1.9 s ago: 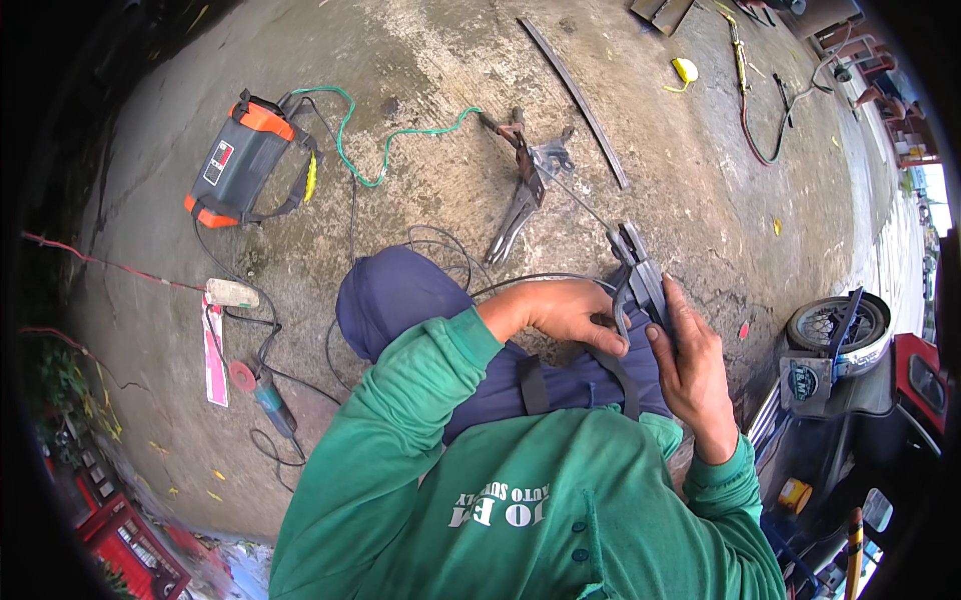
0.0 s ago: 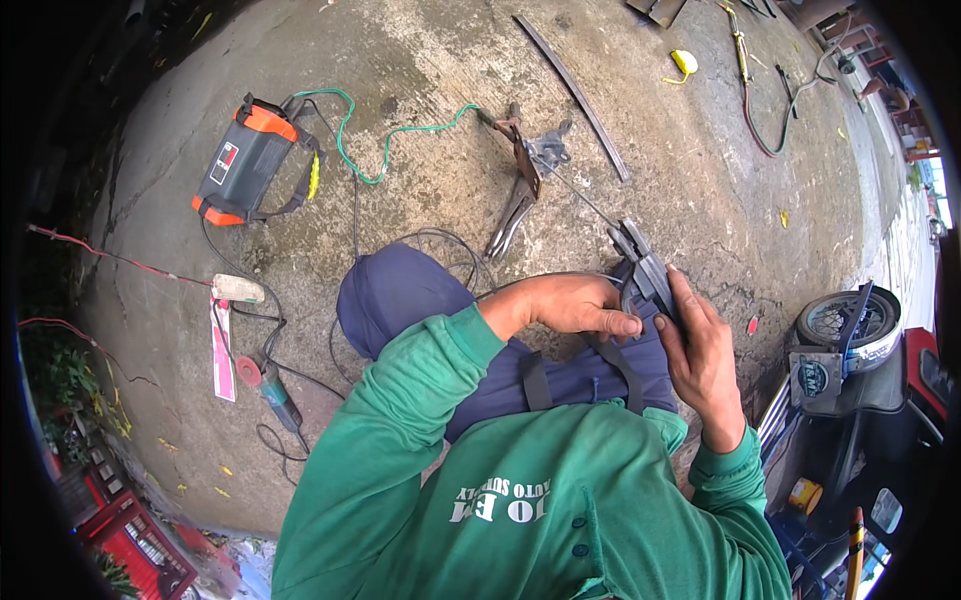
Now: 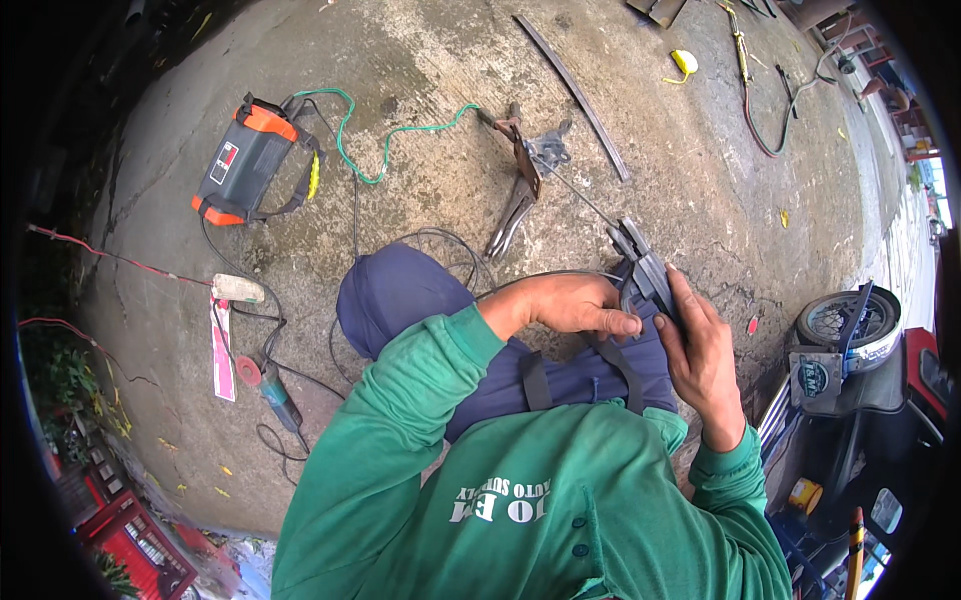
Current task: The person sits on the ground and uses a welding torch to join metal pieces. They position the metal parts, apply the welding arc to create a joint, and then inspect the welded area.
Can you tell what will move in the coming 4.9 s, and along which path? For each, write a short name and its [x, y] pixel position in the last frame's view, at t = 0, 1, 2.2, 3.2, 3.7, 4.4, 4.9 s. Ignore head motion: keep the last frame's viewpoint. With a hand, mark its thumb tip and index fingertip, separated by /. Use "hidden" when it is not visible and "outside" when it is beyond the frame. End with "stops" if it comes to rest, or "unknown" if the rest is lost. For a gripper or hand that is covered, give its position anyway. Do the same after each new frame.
left hand: [633, 331]/[629, 330] [628, 313]/[629, 314] [624, 319]/[617, 314] [626, 315]/[618, 308] stops
right hand: [662, 319]/[672, 262] [659, 304]/[671, 253] [657, 306]/[667, 254] [656, 304]/[667, 255] stops

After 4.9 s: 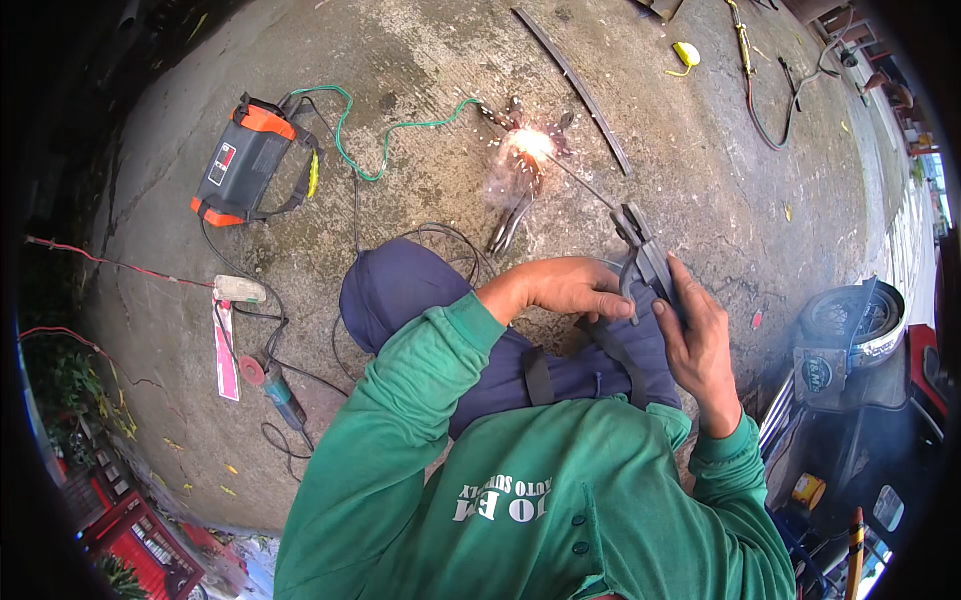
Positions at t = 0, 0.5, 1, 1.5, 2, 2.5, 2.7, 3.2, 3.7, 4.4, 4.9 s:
black welding electrode holder with rod: [650, 262] [650, 263] [647, 261] [646, 261] [646, 260] [650, 262] [650, 262] [648, 263] [647, 261] [646, 259] [757, 271]
left hand: [626, 316]/[622, 308] [631, 316]/[624, 309] [630, 313]/[623, 308] [630, 311]/[619, 307] [631, 307]/[611, 315] [629, 313]/[623, 309] [630, 314]/[622, 308] [631, 314]/[620, 309] [633, 308]/[612, 315] [628, 316]/[615, 312] [586, 342]/[600, 318]
right hand: [660, 303]/[670, 252] [661, 305]/[671, 254] [659, 302]/[670, 252] [659, 302]/[670, 252] [659, 301]/[668, 251] [659, 304]/[671, 254] [659, 305]/[670, 257] [659, 305]/[669, 258] [657, 303]/[669, 255] [658, 300]/[669, 254] [755, 274]/[747, 267]

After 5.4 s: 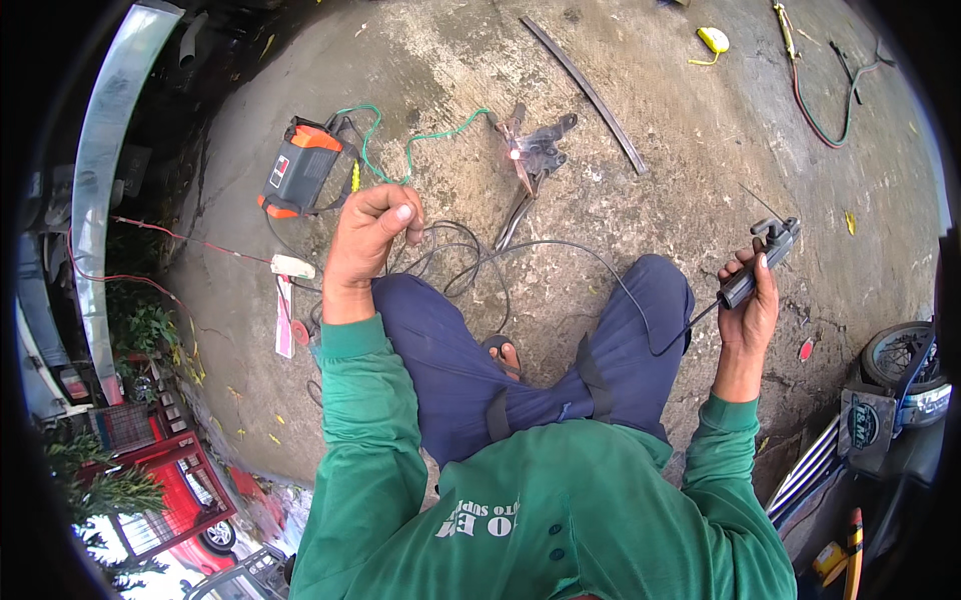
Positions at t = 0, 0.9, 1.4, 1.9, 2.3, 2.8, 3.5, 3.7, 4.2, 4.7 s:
black welding electrode holder with rod: [763, 261] [684, 182] [588, 81] [303, 223] [378, 336] [399, 330] stops
left hand: [406, 209]/[410, 224] [438, 229]/[435, 217] [526, 171]/[523, 132] [331, 237]/[341, 246] [406, 328]/[414, 339] [431, 352]/[420, 353] [403, 371]/[400, 378] [402, 414]/[401, 422] [391, 335]/[388, 343] [588, 365]/[571, 338]
right hand: [762, 259]/[757, 240] [668, 184]/[682, 190] [572, 97]/[588, 97] [533, 177]/[527, 175] [594, 255]/[593, 248] [599, 279]/[602, 267] [634, 154]/[644, 146] [644, 156]/[656, 143] [637, 182]/[647, 175] [621, 170]/[629, 177]

